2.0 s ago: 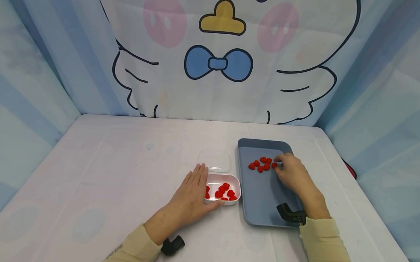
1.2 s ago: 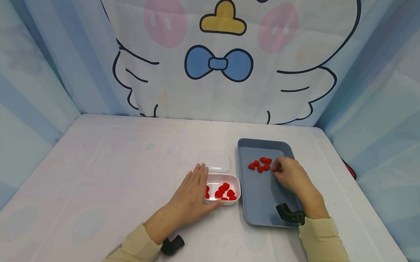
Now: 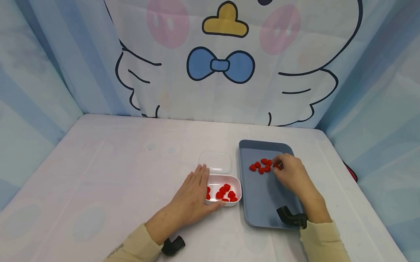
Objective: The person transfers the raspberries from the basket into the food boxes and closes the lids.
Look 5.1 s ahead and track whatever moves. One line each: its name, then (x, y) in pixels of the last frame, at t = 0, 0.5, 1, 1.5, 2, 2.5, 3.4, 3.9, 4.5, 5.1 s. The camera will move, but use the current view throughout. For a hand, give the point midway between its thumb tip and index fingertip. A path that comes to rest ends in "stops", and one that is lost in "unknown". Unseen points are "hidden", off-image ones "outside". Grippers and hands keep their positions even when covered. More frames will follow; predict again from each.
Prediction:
red raspberry: (276, 165) (271, 164) (265, 164) (257, 166) (251, 169) (239, 175) (223, 183) (212, 186) stops
right hand: (275, 165) (268, 164) (261, 167) (253, 170) (247, 172) (235, 177) (220, 184) (222, 183) (249, 165) (262, 162)

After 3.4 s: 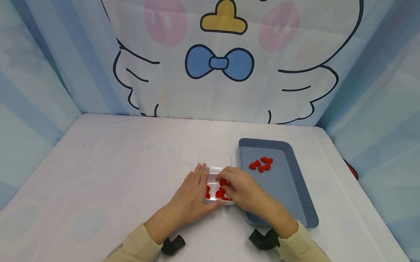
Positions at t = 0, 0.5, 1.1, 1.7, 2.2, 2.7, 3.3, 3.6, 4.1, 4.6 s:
red raspberry: (223, 182) (212, 185) stops
right hand: (219, 183) (222, 182) (249, 163) (262, 161) (265, 162) (266, 164) (266, 166) stops

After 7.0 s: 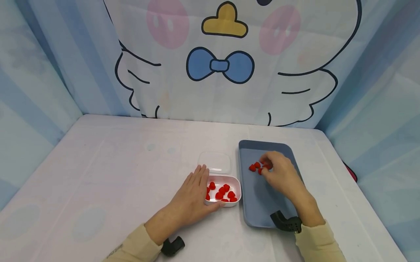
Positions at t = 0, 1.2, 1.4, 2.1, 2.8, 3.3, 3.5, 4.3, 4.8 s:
red raspberry: (268, 166) (254, 168) (250, 170) (238, 174) (223, 184) (216, 186) (213, 195) stops
right hand: (263, 165) (250, 169) (247, 171) (233, 177) (219, 185) (215, 187) (215, 186) (236, 170) (250, 164)

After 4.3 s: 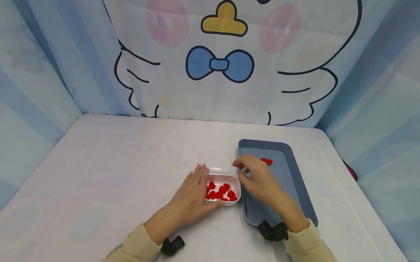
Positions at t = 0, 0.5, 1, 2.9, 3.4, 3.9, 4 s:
right hand: (236, 169) (249, 164) (258, 163) (257, 169) (257, 170) stops

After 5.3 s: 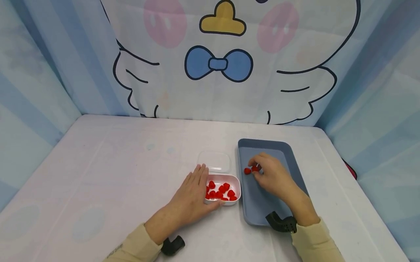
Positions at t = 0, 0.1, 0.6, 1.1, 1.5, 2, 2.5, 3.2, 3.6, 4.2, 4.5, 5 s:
red raspberry: (255, 168) (254, 168) (250, 169) (240, 172) (231, 176) (221, 182) (218, 185) stops
right hand: (252, 169) (252, 170) (248, 172) (237, 175) (227, 180) (218, 183) (216, 186) (220, 183) (226, 178) (242, 166) (248, 164) (255, 164)

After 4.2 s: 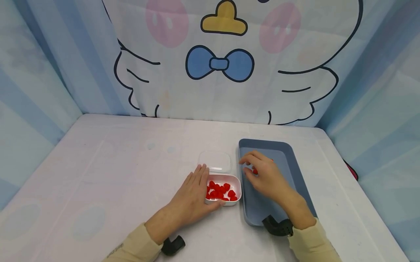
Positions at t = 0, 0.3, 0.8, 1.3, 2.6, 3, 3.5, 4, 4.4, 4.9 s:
red raspberry: (255, 171) (255, 171) (255, 171) (255, 171) (257, 173) (257, 172) (256, 169) (253, 168) (250, 169) (243, 171)
right hand: (243, 167) (249, 164) (256, 164) (256, 169) (255, 173) (256, 173) (255, 170) (252, 170) (248, 171) (241, 175)

